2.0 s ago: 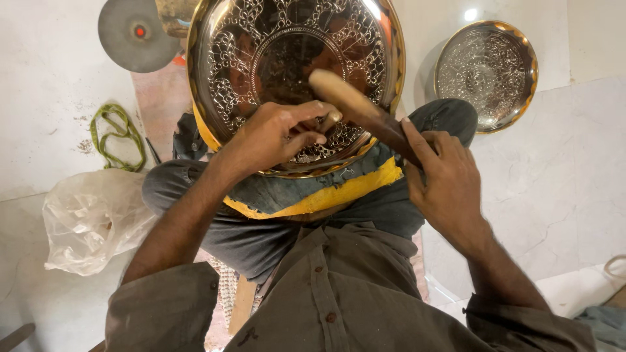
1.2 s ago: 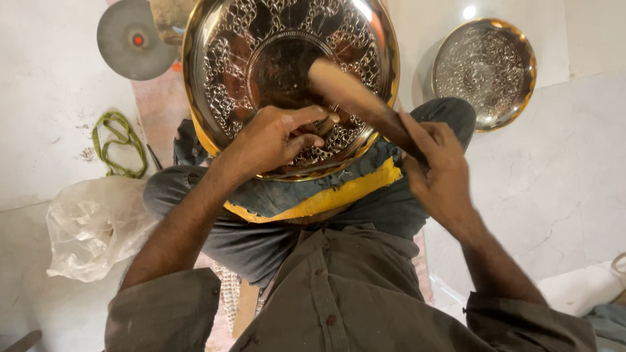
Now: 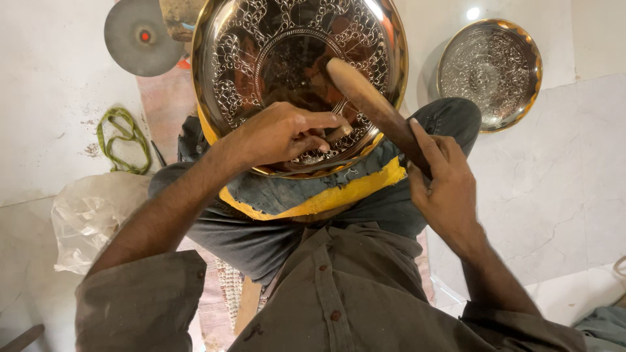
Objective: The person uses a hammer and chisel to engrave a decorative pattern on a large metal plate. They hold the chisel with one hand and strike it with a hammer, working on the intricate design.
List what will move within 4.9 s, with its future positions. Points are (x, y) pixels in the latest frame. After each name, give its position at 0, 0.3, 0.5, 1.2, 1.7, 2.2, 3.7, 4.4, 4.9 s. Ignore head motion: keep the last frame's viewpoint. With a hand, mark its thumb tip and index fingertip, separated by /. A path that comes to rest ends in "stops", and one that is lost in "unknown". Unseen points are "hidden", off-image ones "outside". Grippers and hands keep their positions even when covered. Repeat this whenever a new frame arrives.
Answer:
wooden mallet stick: (379, 113) (402, 106) (369, 130) (369, 134) (369, 137) (443, 134) (356, 106) (310, 67) (306, 97)
small metal chisel: (339, 132) (341, 132) (338, 136) (338, 137) (337, 139) (344, 139) (303, 120) (289, 122) (292, 126)
left hand: (323, 148)/(346, 124) (326, 148)/(349, 124) (329, 150)/(349, 123) (327, 147)/(352, 124) (330, 151)/(352, 128) (322, 142)/(354, 126) (307, 138)/(303, 107) (300, 139)/(287, 112) (299, 140)/(289, 115)
right hand: (414, 167)/(412, 123) (410, 171)/(427, 125) (400, 179)/(407, 136) (397, 178)/(412, 139) (397, 182)/(410, 145) (408, 181)/(442, 150) (409, 142)/(398, 102) (386, 107)/(361, 52) (374, 100)/(332, 77)

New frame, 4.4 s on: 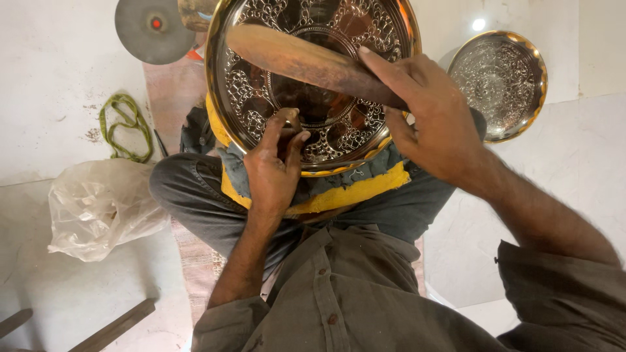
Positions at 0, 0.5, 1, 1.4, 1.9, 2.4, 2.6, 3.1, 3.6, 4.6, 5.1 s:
wooden mallet stick: (318, 66) (311, 97) (311, 87) (315, 97) (318, 93) (314, 76) (322, 55) (314, 101) (327, 99) (348, 94) (328, 87)
right hand: (390, 111)/(369, 55) (378, 104)/(339, 78) (386, 98)/(352, 64) (383, 103)/(346, 73) (387, 96)/(349, 70) (385, 102)/(364, 60) (387, 105)/(367, 54) (383, 107)/(349, 74) (395, 99)/(361, 70) (406, 111)/(380, 76) (399, 106)/(374, 63)

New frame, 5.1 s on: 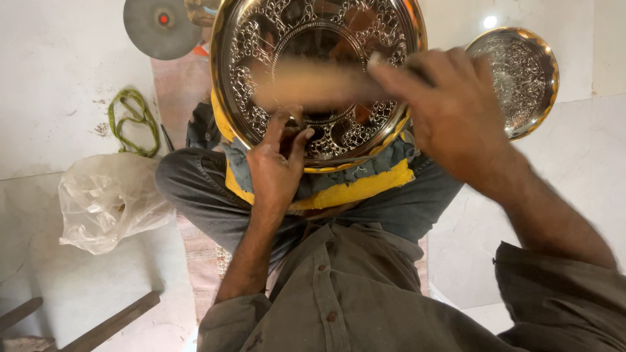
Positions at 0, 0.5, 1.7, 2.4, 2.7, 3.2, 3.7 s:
wooden mallet stick: (335, 84) (355, 83) (342, 58) (338, 68) (344, 84) (372, 88) (376, 88)
small metal chisel: (296, 116) (288, 118) (300, 119) (298, 119) (294, 119) (304, 105) (329, 106)
left hand: (306, 134)/(293, 109) (302, 132)/(287, 106) (306, 137)/(298, 109) (301, 139)/(296, 108) (300, 135)/(292, 105) (312, 125)/(307, 94) (328, 124)/(333, 93)
right hand: (406, 103)/(381, 60) (414, 120)/(395, 79) (392, 105)/(372, 59) (396, 102)/(389, 53) (406, 111)/(387, 72) (416, 134)/(412, 90) (431, 130)/(419, 87)

